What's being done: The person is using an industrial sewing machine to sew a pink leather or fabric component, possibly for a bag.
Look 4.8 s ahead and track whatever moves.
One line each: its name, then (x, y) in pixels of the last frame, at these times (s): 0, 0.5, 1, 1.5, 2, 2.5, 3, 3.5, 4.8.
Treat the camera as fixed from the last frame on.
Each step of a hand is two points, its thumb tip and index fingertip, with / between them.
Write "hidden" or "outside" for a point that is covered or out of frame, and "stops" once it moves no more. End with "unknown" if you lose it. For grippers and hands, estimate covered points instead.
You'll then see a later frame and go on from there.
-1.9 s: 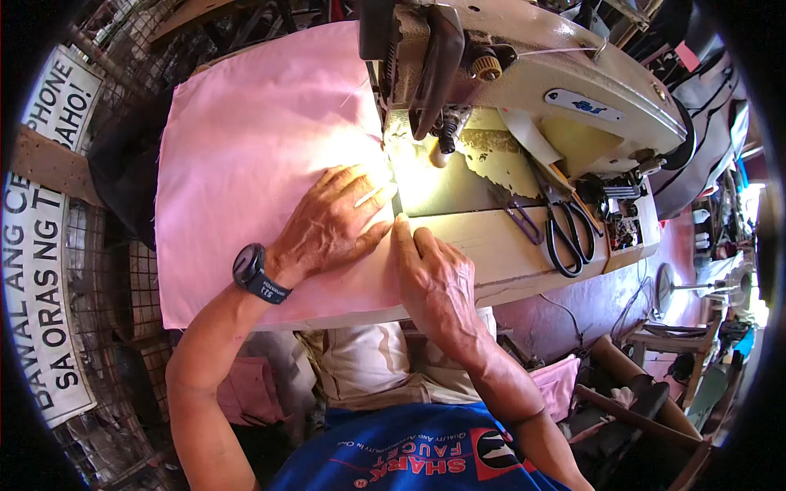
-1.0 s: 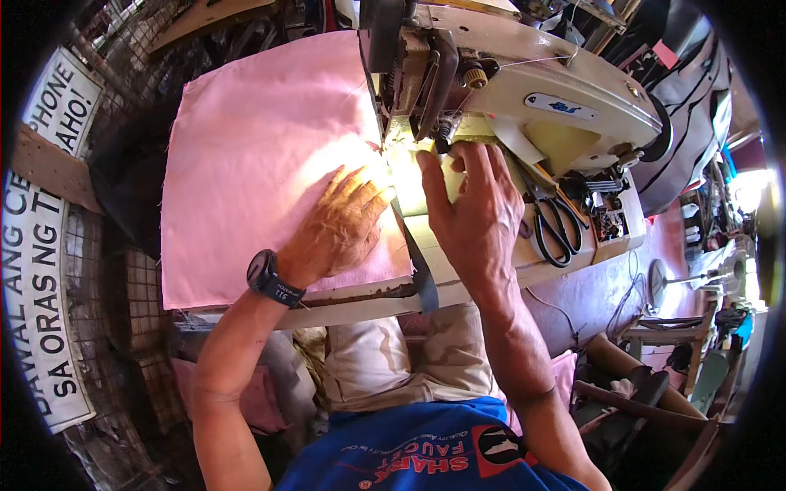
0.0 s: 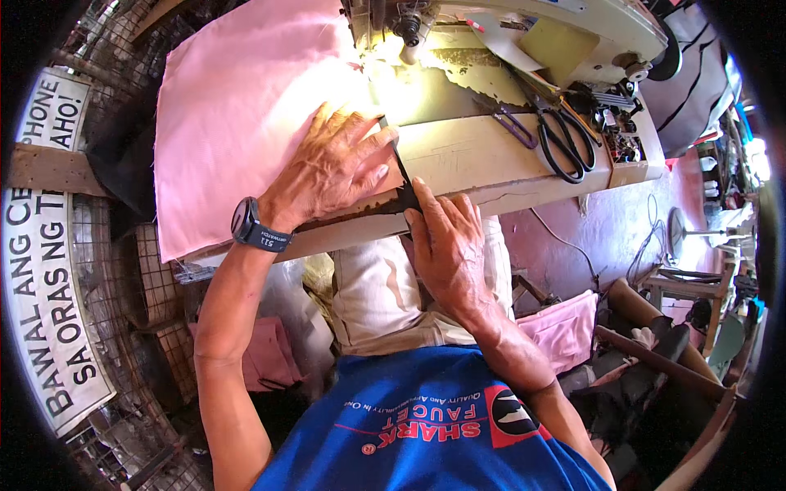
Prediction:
pink fabric panel: (264, 117) (259, 123) (262, 118) (262, 100) (262, 76) (265, 62) (266, 51) (269, 55) (262, 62)
black binding tape: (407, 190) (398, 177) (395, 168) (398, 175) (387, 138) (379, 114) (371, 88) (378, 141) (378, 141)
black sewing machine handwheel: (668, 54) (668, 54) (668, 54) (668, 54) (668, 54) (669, 54) (670, 54) (671, 54) (694, 90)
left hand: (381, 167)/(389, 130) (386, 176)/(392, 141) (381, 176)/(387, 145) (375, 191)/(386, 160) (365, 149)/(374, 122) (354, 123)/(362, 103) (348, 97)/(354, 77) (357, 124)/(382, 99) (345, 128)/(369, 98)
right hand: (411, 216)/(419, 183) (410, 222)/(410, 189) (415, 238)/(411, 186) (416, 239)/(410, 191) (406, 202)/(397, 154) (398, 166)/(383, 124) (395, 139)/(380, 100) (685, 71)/(682, 54) (696, 92)/(699, 76)

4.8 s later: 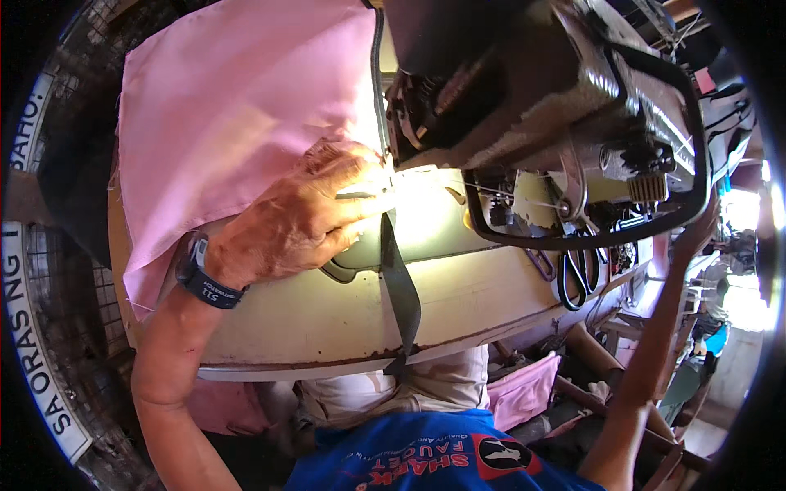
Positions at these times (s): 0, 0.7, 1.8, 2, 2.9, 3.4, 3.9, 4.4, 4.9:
pink fabric panel: (252, 110) (231, 103) (212, 246) (230, 285) (234, 341) (264, 330) (283, 309) (293, 305) (277, 307)
black binding tape: (400, 288) (400, 288) (430, 318) (427, 308) (419, 327) (414, 223) hidden hidden hidden
black sewing machine handwheel: (710, 196) (704, 168) (710, 192) stops
left hand: (357, 231)/(395, 199) (367, 220)/(410, 190) (76, 260)/(67, 249) (297, 353)/(298, 320) (359, 350)/(369, 327) (377, 248)/(379, 224) (370, 225)/(386, 198) (375, 226)/(388, 199) (376, 228)/(389, 199)
right hand: (711, 203)/(720, 189) (714, 190)/(713, 182) (437, 220)/(425, 198) (419, 192)/(412, 165) (420, 208)/(416, 186) (406, 224)/(412, 226) (408, 247)/(404, 220) (404, 263)/(404, 222) (402, 260)/(401, 217)

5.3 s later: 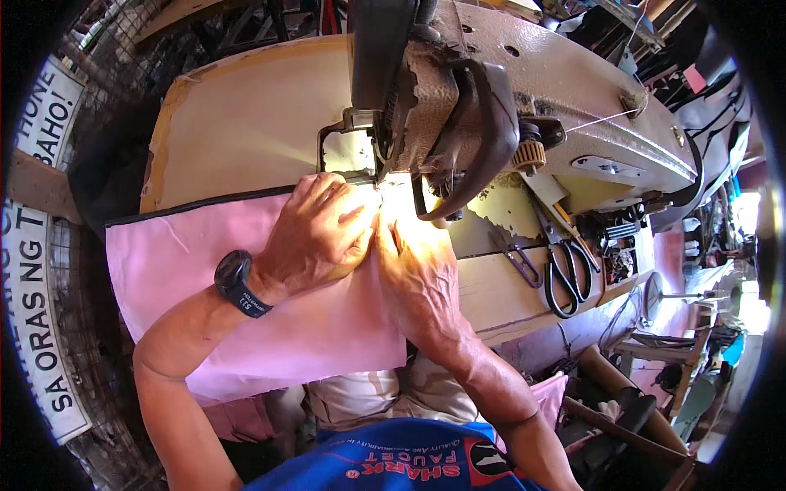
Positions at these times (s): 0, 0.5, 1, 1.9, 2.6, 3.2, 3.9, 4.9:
pink fabric panel: (270, 301) (269, 301) (263, 289) (263, 320) (264, 311) (266, 295) (268, 275) (262, 275)
black binding tape: hidden (395, 249) (393, 249) (391, 280) (385, 259) (392, 270) (389, 227) (402, 282)
left hand: (364, 229)/(372, 205) (358, 238)/(367, 212) (349, 356)/(373, 342) (310, 347)/(318, 331) (365, 278)/(371, 245) (363, 282)/(380, 250) (357, 241)/(375, 215) (360, 375)/(386, 346)
right hand: (389, 256)/(386, 230) (396, 272)/(401, 238) (389, 264)/(406, 250) (409, 283)/(419, 261) (391, 302)/(397, 289) (403, 331)/(403, 290) (395, 284)/(395, 247) (414, 307)/(422, 281)

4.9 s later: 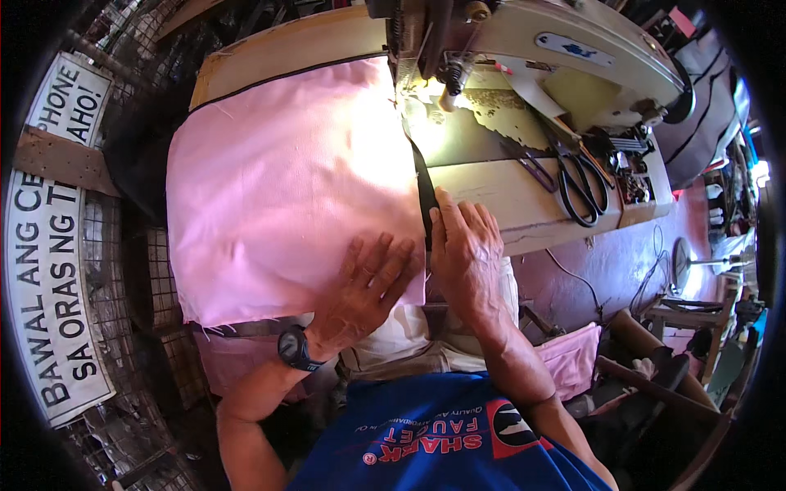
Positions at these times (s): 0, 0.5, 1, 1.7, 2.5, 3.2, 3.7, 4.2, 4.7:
pink fabric panel: (295, 196) (289, 205) (302, 198) (299, 167) (291, 153) (292, 158) (293, 153) (285, 149) (289, 115)
black binding tape: (424, 190) (416, 190) (417, 175) (411, 158) (401, 140) (421, 201) (417, 189) (412, 203) (411, 164)
left hand: (390, 296)/(413, 259) (399, 301)/(415, 266) (401, 234)/(412, 194) (392, 171)/(400, 142) (384, 149)/(388, 128) (389, 242)/(414, 220) (395, 232)/(411, 216) (400, 228)/(410, 189) (401, 185)/(408, 147)
right hand: (437, 215)/(442, 189) (424, 221)/(428, 201) (433, 241)/(431, 203) (425, 225)/(420, 183) (407, 181)/(409, 155) (431, 249)/(436, 215) (433, 264)/(432, 219) (431, 277)/(426, 223) (428, 233)/(420, 181)

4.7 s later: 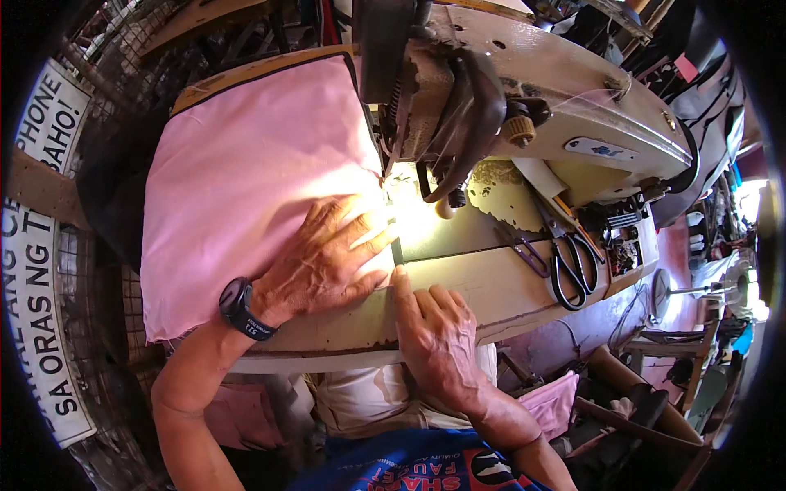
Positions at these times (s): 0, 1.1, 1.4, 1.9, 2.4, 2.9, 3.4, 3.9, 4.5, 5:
pink fabric panel: (264, 184) (265, 179) (269, 173) (264, 173) (264, 151) (267, 152) (263, 153) (260, 154) (251, 162) (237, 212)
black binding tape: (397, 249) (396, 255) (396, 252) (396, 247) (388, 220) (398, 247) (404, 291) (404, 291) (404, 291) (421, 322)
left hand: (385, 272)/(395, 229) (373, 250)/(391, 227) (376, 250)/(392, 229) (373, 260)/(385, 246) (371, 227)/(379, 209) (369, 252)/(393, 222) (377, 242)/(389, 221) (375, 245)/(392, 218) (167, 276)/(182, 230) (244, 302)/(263, 257)
right hand: (411, 319)/(406, 268) (406, 299)/(404, 263) (409, 308)/(404, 263) (409, 310)/(401, 261) (404, 275)/(392, 232) (415, 283)/(413, 249) (697, 113)/(696, 91) (683, 211)/(686, 196) (464, 269)/(461, 243) (406, 235)/(394, 207)

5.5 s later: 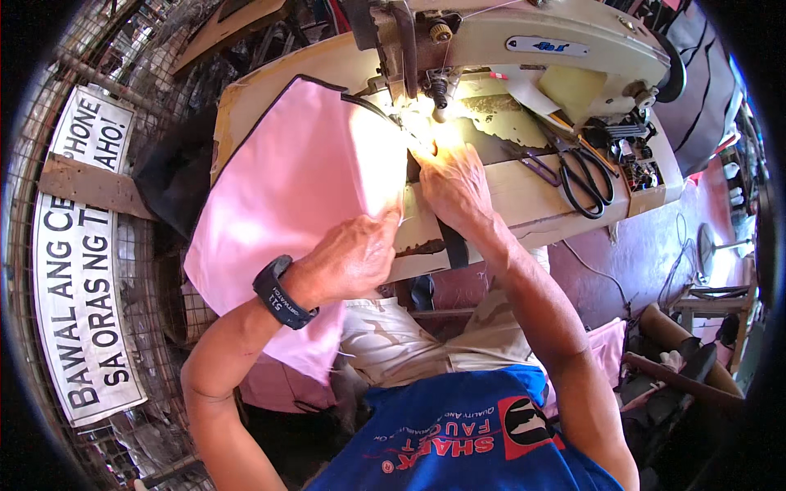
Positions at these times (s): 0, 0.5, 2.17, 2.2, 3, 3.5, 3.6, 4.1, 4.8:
pink fabric panel: (301, 203) (313, 217) (346, 242) (347, 242) (341, 230) (335, 227) (334, 228) (338, 233) (346, 230)
black binding tape: (452, 239) (448, 226) hidden hidden hidden (430, 184) (431, 187) (429, 184) (419, 172)
left hand: (386, 239)/(399, 213) (392, 207)/(395, 190) (400, 163)/(403, 148) (400, 163)/(403, 148) (399, 155)/(401, 142) (400, 196)/(401, 171) (410, 222)/(410, 192) (419, 245)/(429, 207) (409, 207)/(409, 177)
right hand: (430, 164)/(415, 144) (428, 164)/(436, 151) (424, 189)/(415, 164) (424, 189)/(415, 165) (421, 177)/(413, 157) (441, 193)/(446, 169) (442, 196)/(445, 175) (438, 205)/(437, 187) (437, 231)/(432, 196)

